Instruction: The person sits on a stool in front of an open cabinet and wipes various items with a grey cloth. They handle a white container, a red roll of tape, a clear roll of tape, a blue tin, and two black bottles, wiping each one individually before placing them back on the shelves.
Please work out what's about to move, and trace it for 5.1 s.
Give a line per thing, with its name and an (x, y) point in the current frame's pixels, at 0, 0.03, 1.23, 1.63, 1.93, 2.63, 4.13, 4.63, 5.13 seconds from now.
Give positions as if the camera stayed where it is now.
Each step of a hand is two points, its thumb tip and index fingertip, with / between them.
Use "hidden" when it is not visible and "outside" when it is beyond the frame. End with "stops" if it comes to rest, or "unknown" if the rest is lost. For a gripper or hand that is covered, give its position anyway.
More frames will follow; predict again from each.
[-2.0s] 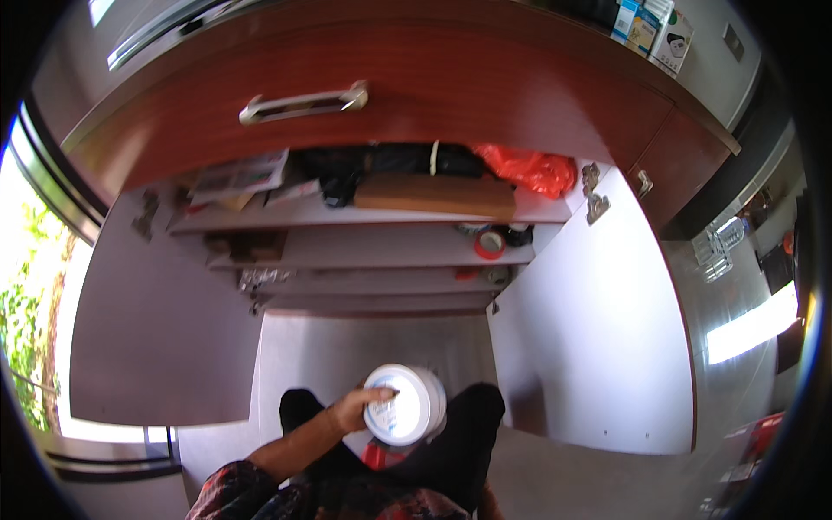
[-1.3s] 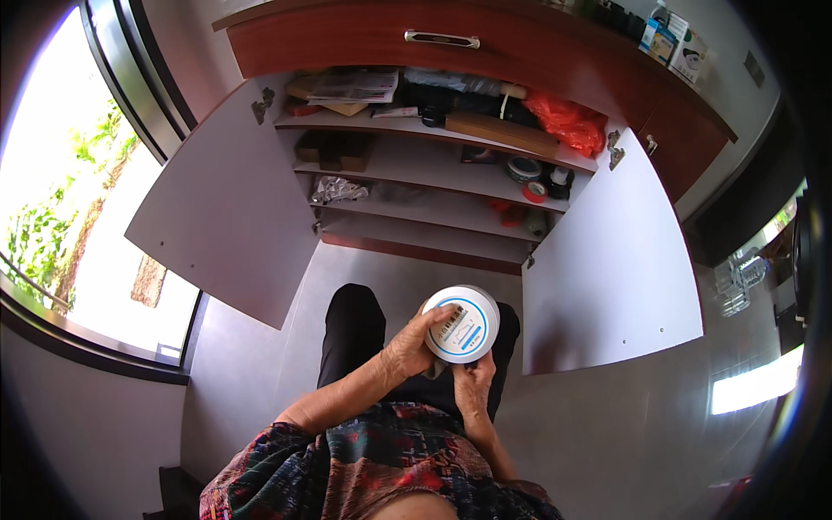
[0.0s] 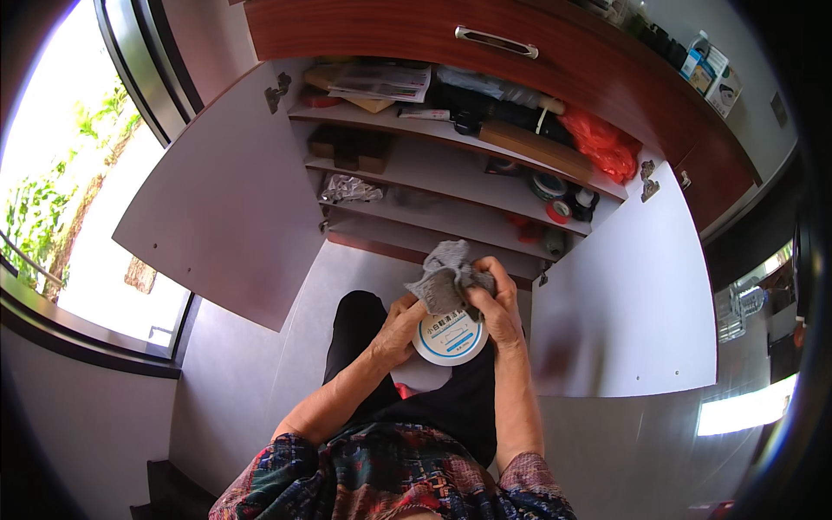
round white container with blue label: (450, 330) (450, 331) (423, 319) (443, 362) (427, 345) (400, 314) (401, 315) (406, 324) (427, 338)
grey cloth: (449, 276) (454, 275) (479, 311) (456, 313) (404, 314) (434, 341) (434, 328) (448, 330) (457, 336)
left hand: (433, 293)/(445, 296) (432, 292)/(446, 295) (408, 307)/(413, 299) (448, 362)/(436, 307) (425, 350)/(396, 287) (376, 307)/(388, 303) (369, 310)/(396, 304) (390, 319)/(405, 312) (410, 337)/(408, 317)
right hand: (470, 288)/(473, 275) (476, 287)/(478, 276) (476, 325)/(476, 301) (468, 331)/(465, 308) (406, 345)/(398, 319) (430, 349)/(436, 329) (422, 341)/(432, 328) (447, 326)/(446, 321) (450, 340)/(461, 315)

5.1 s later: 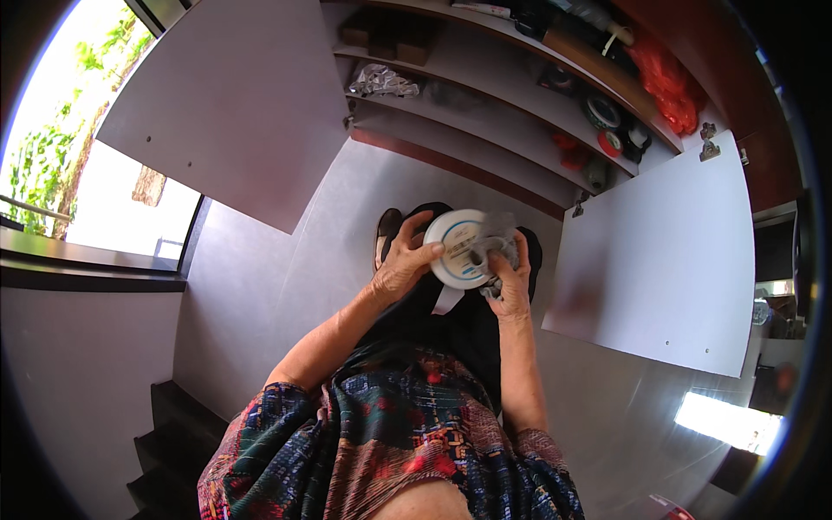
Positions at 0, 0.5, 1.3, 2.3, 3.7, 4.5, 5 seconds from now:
round white container with blue label: (460, 248) (449, 253) (449, 277) (447, 176) (414, 37) (402, 28) (399, 25)
grey cloth: (495, 250) (489, 240) (454, 235) (460, 236) (519, 213) (534, 218) (573, 232)
left hand: (443, 244)/(440, 221) (454, 277)/(444, 243) (446, 295)/(426, 219) (444, 185)/(434, 185) (408, 26)/(388, 41) (406, 35)/(380, 33) (569, 147)/(571, 133)
right hand: (488, 253)/(501, 227) (489, 246)/(487, 223) (461, 232)/(448, 222) (461, 242)/(458, 224) (533, 214)/(537, 199) (547, 222)/(548, 208) (589, 239)/(585, 221)

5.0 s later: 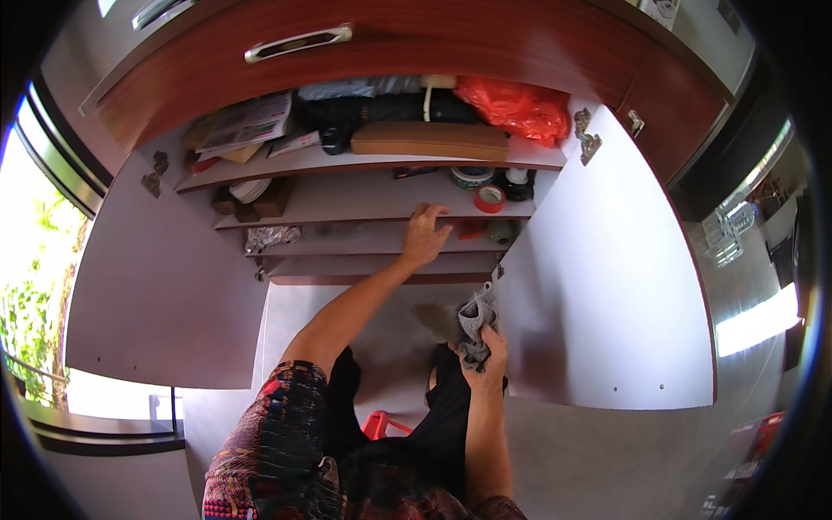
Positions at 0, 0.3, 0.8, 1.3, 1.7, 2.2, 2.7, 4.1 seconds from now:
grey cloth: (468, 325) (482, 325) (505, 324) (380, 324) (400, 330) (383, 373) (379, 372) (404, 366)
red tape roll: (489, 198) (490, 200) (451, 270) (420, 319) (387, 368) (375, 404) (368, 400) (364, 388)
left hand: (448, 228)/(445, 213) (487, 214)/(490, 200) (450, 288)/(448, 284) (386, 356)/(388, 344) (389, 381)/(391, 369) (384, 412)/(387, 395) (377, 402)/(383, 391) (373, 399)/(381, 388)
right hand: (486, 326)/(480, 306) (496, 329)/(491, 312) (514, 329)/(504, 316) (383, 334)/(389, 323) (407, 331)/(407, 316) (389, 374)/(389, 357) (383, 388)/(382, 369) (402, 377)/(405, 354)

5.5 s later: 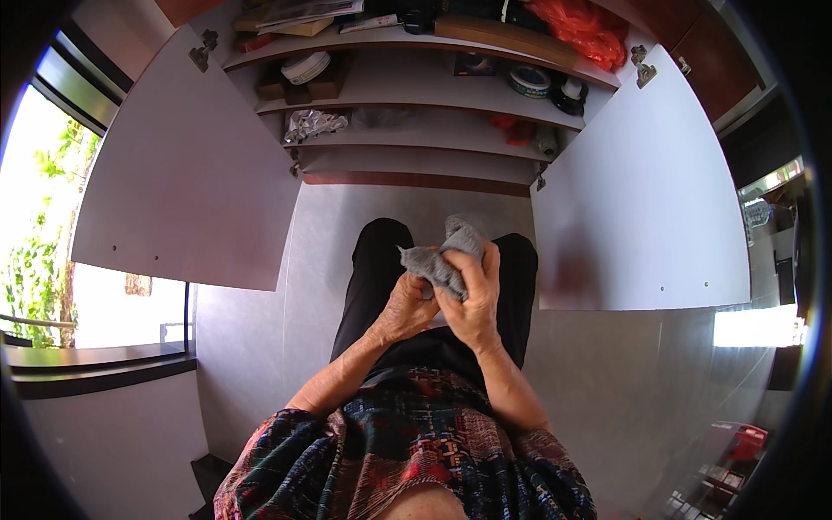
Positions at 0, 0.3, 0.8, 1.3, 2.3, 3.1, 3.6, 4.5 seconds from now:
grey cloth: (446, 259) (456, 243) (442, 271) (436, 231) (465, 221) (479, 274) (428, 243) (448, 271)
red tape roll: hidden (441, 276) (414, 249) (429, 276) (440, 248) (416, 242) (434, 288) (417, 264)
left hand: (454, 293)/(451, 265) (452, 294)/(445, 280) (385, 234)/(425, 237) (437, 275)/(434, 243) (437, 237)/(440, 232) (419, 245)/(438, 248) (438, 262)/(449, 263) (397, 239)/(430, 233)
right hand: (436, 279)/(446, 253) (458, 247)/(455, 238) (425, 289)/(442, 264) (433, 253)/(442, 226) (454, 230)/(457, 211) (466, 296)/(467, 264) (438, 248)/(438, 234) (436, 290)/(433, 265)

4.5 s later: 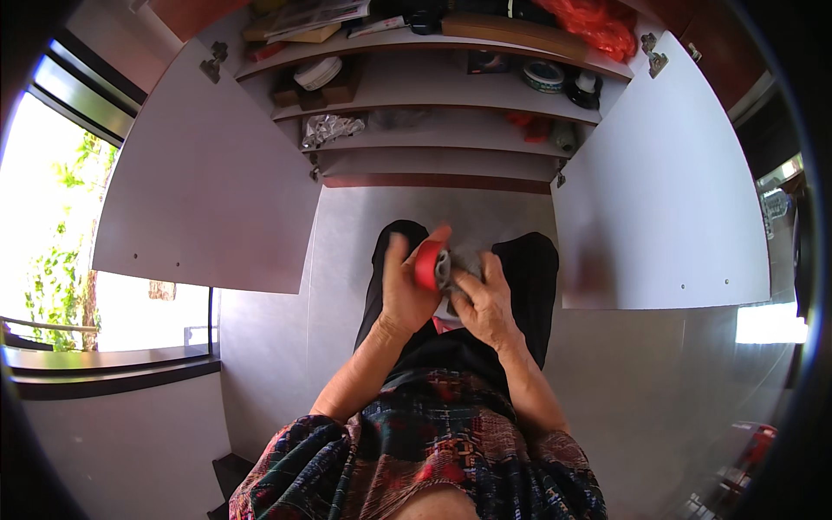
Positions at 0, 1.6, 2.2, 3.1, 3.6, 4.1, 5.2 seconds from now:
grey cloth: (464, 272) (503, 281) (473, 261) (462, 276) (451, 280) (441, 266) (489, 236)
red tape roll: (433, 265) (443, 269) (446, 271) (430, 259) (428, 255) (441, 245) (389, 140)
left hand: (412, 241)/(446, 233) (448, 283)/(433, 230) (424, 258)/(439, 233) (399, 237)/(434, 232) (406, 241)/(426, 234) (414, 240)/(455, 242) (408, 147)/(382, 124)
right hand: (453, 291)/(449, 266) (500, 294)/(499, 264) (473, 257)/(473, 240) (458, 294)/(459, 263) (447, 299)/(430, 284) (443, 285)/(433, 262) (486, 227)/(482, 209)

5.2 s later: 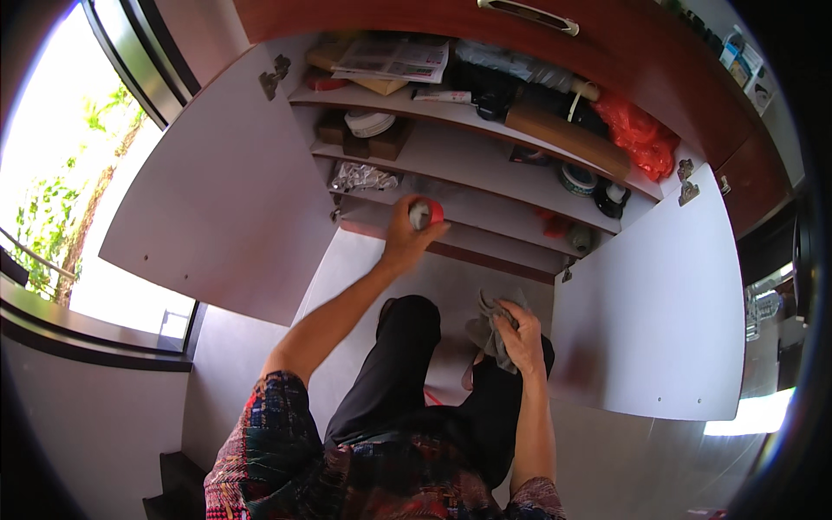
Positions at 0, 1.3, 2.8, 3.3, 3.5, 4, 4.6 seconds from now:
grey cloth: (497, 328) (507, 310) (528, 278) (503, 272) (534, 269) (533, 280) (538, 276)
red tape roll: (426, 214) (423, 149) stops
thin whitish clear tape roll: (578, 177) (578, 177) hidden hidden (507, 276) (508, 303) (504, 300)
left hand: (443, 225)/(423, 195) (480, 179)/(488, 153) (504, 291)/(503, 278) (497, 276)/(500, 261) (504, 287)/(506, 283) (502, 312)/(503, 302) (501, 299)/(502, 283)
right hand: (496, 318)/(496, 301) (506, 301)/(509, 288) (523, 279)/(535, 270) (489, 281)/(499, 268) (536, 261)/(539, 254) (531, 280)/(540, 271) (526, 282)/(543, 262)

